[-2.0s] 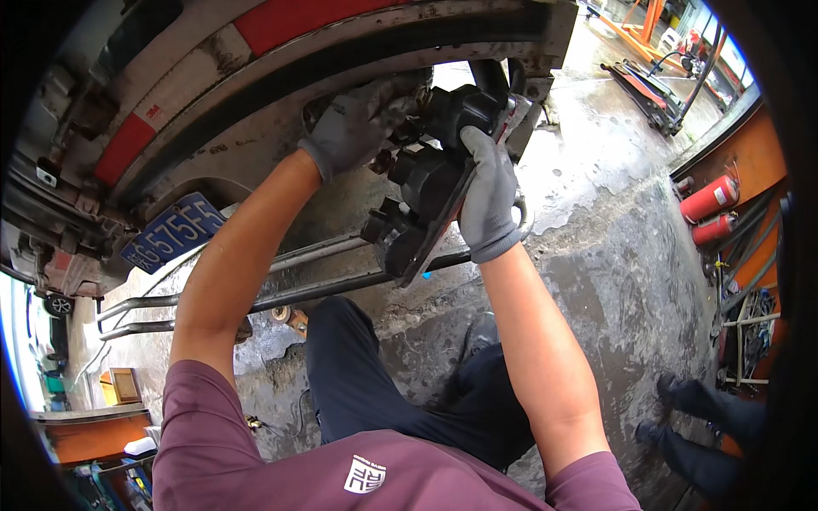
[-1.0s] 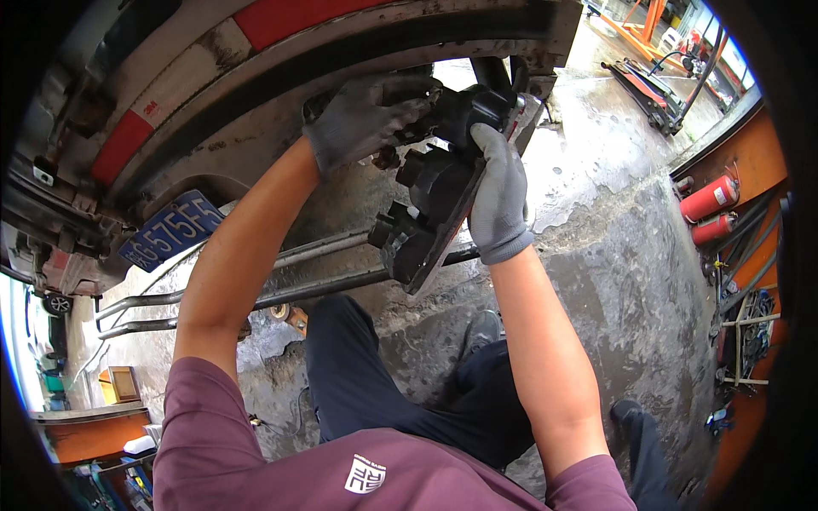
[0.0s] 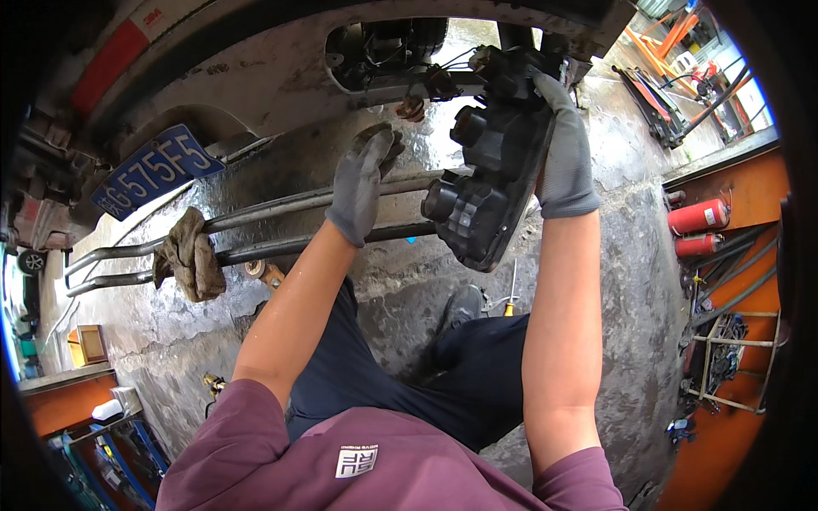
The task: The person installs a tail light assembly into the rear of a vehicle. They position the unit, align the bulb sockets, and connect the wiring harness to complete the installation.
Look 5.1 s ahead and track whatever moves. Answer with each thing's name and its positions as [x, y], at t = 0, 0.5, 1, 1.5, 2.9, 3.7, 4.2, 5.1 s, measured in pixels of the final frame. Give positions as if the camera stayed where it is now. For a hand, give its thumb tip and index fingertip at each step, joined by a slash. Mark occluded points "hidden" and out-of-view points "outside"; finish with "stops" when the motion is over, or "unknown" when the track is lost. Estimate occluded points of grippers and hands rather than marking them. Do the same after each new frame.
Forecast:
black tail light assembly: [501, 156] [502, 158] [497, 151] [495, 147] [487, 147] [485, 146] [490, 133] [495, 130]
bulb socket with reddish collar: [410, 109] [410, 109] [410, 109] [410, 109] [410, 109] [417, 114] [429, 73] [448, 90]
dark wired bulb socket: [479, 60] [479, 60] [479, 60] [469, 55] [479, 57] [497, 42] stops
left hand: [382, 138]/[388, 133] [359, 142]/[362, 138] [366, 127]/[363, 112] [439, 88]/[441, 45] [465, 61]/[471, 46] [409, 97]/[413, 96] [425, 93]/[416, 54] [434, 81]/[447, 71]
right hand: [546, 83]/[519, 73] [555, 95]/[527, 77] [546, 92]/[520, 80] [539, 86]/[510, 75] [542, 93]/[520, 70] [540, 90]/[522, 75] [561, 85]/[530, 63] [550, 81]/[544, 73]

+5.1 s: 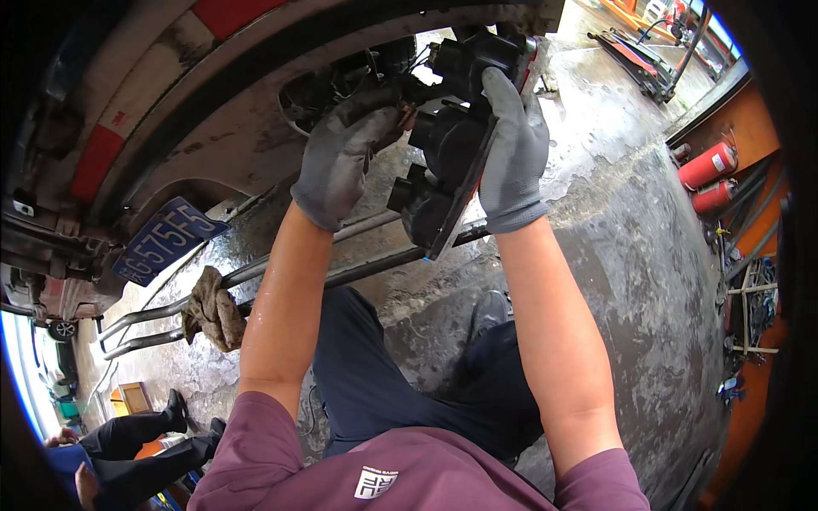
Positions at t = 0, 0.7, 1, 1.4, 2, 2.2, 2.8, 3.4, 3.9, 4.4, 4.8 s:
black tail light assembly: [460, 143] [460, 137] [457, 142] [456, 139] [458, 139] [455, 140] [454, 145] [455, 146] [462, 135] [443, 132] [438, 129]
bulb socket with reddish collar: [404, 116] [401, 120] [400, 121] [400, 123] [403, 126] [398, 127] [397, 128] [396, 131] [391, 86] stops
left hand: [388, 111]/[401, 96] [386, 108]/[393, 101] [390, 125]/[399, 107] [396, 120]/[399, 109] [399, 129]/[402, 115] [389, 125]/[398, 111] [396, 137]/[402, 117] [401, 141]/[402, 123] [322, 118]/[321, 91] [373, 108]/[354, 104] [346, 96]/[344, 95]
right hand: [500, 77]/[496, 68] [489, 67]/[488, 61] [498, 67]/[490, 65] [491, 65]/[485, 61] [486, 61]/[477, 66] [488, 60]/[477, 64] [495, 73]/[476, 64] [493, 63]/[486, 66] [508, 68]/[488, 54] [511, 74]/[493, 66] [512, 71]/[494, 65]

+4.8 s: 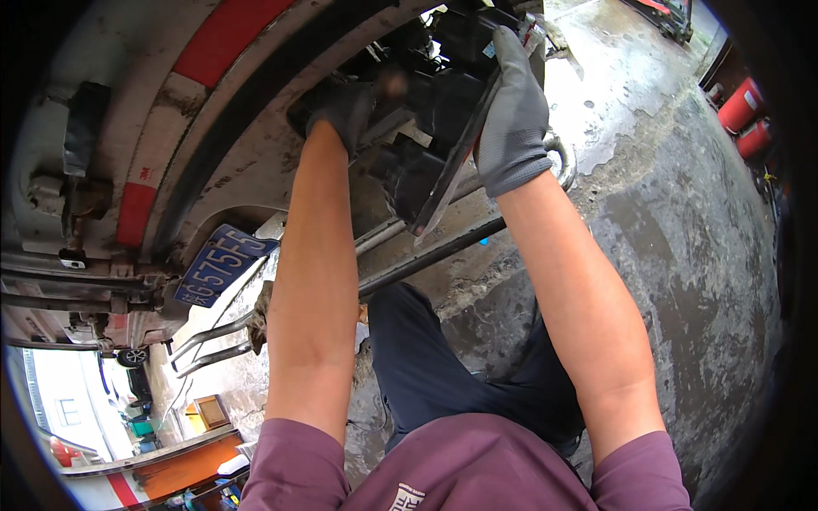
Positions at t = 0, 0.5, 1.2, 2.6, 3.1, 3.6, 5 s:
black tail light assembly: [451, 115] [447, 116] [440, 114] [423, 115] [422, 113] [414, 113] [417, 110]
left hand: [359, 101]/[359, 99] [362, 97]/[351, 78] [333, 84]/[336, 76] [341, 164]/[346, 140] [333, 159]/[349, 138] [346, 162]/[339, 150] [339, 142]/[359, 134]
right hand: [506, 38]/[490, 36] [490, 38]/[492, 43] [495, 41]/[490, 52] [407, 88]/[467, 66] [396, 125]/[474, 106] [411, 102]/[423, 93] [410, 106]/[422, 97]

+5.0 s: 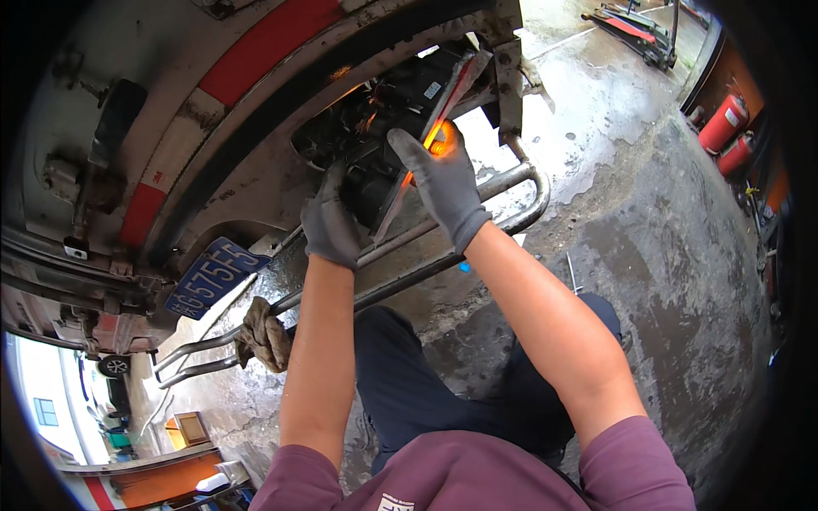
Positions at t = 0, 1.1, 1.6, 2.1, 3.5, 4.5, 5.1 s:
left hand: [336, 166]/[354, 160] [340, 177]/[335, 165] [329, 166]/[341, 159] [329, 159]/[345, 152] [348, 173]/[332, 168] [351, 142]/[349, 123] [369, 115]/[369, 118]
right hand: [401, 137]/[412, 129] [388, 154]/[417, 130] [391, 150]/[418, 133] [398, 142]/[438, 124] [384, 174]/[433, 136] [402, 157]/[419, 143] [393, 175]/[418, 145]

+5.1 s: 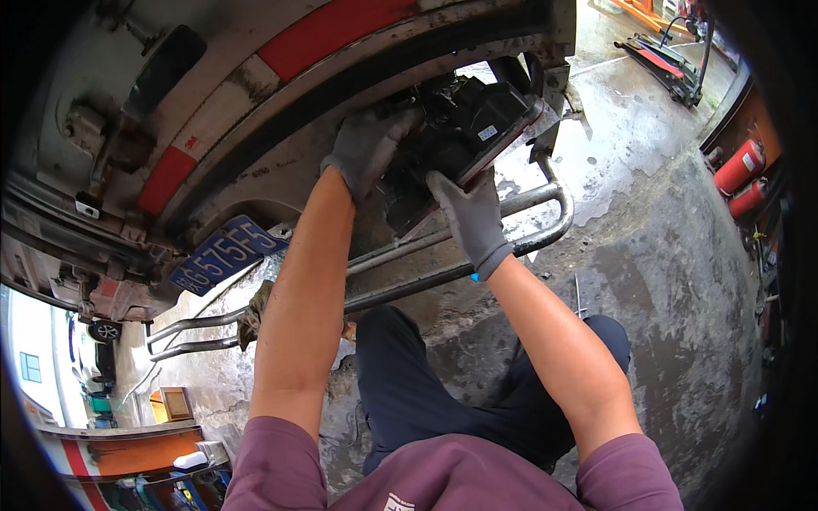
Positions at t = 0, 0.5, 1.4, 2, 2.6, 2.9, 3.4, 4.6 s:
bulb socket with reddish collar: [412, 124] [406, 139] [402, 142] [398, 142] [403, 145] stops
left hand: [415, 114]/[411, 117] [407, 124]/[401, 134] [404, 129]/[404, 131] [400, 131]/[397, 126] [412, 138]/[413, 135] [411, 143]/[418, 129] [404, 169]/[414, 139] [404, 140]/[413, 134]
right hand: [431, 177]/[456, 151] [431, 186]/[463, 150] [434, 192]/[463, 162] [430, 182]/[465, 156] [433, 181]/[449, 159] [432, 172]/[457, 152] [435, 169]/[431, 165] [437, 172]/[440, 154]

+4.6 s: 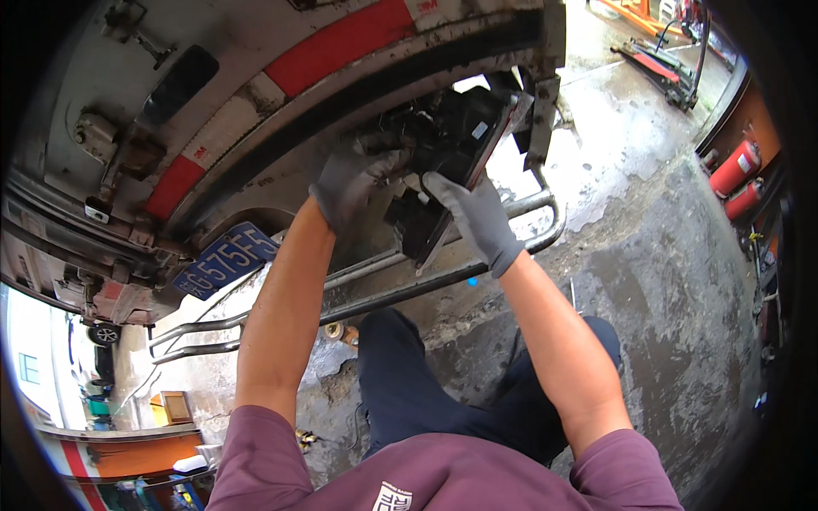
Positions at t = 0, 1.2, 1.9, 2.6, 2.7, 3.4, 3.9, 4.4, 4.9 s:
black tail light assembly: [451, 166] [455, 170] [453, 168] [478, 169] [471, 165] [461, 177] [453, 182] [455, 178] [453, 189]
bulb socket with reddish collar: [405, 156] [409, 151] [409, 156] [429, 143] [429, 143] [429, 143] [429, 143] [428, 141] hidden
left hand: [405, 152]/[413, 146] [404, 141]/[414, 147] [405, 138]/[411, 154] [358, 153]/[357, 149] [343, 183]/[343, 176] [410, 204]/[415, 188] [404, 205]/[418, 190] [367, 226]/[390, 188] [408, 220]/[410, 187]
right hand: [435, 182]/[439, 165] [433, 186]/[465, 156] [431, 198]/[477, 156] [471, 168]/[469, 154] [468, 166]/[466, 154] [493, 171]/[507, 167] [441, 139]/[434, 126] [435, 126]/[425, 118] [411, 146]/[400, 133]

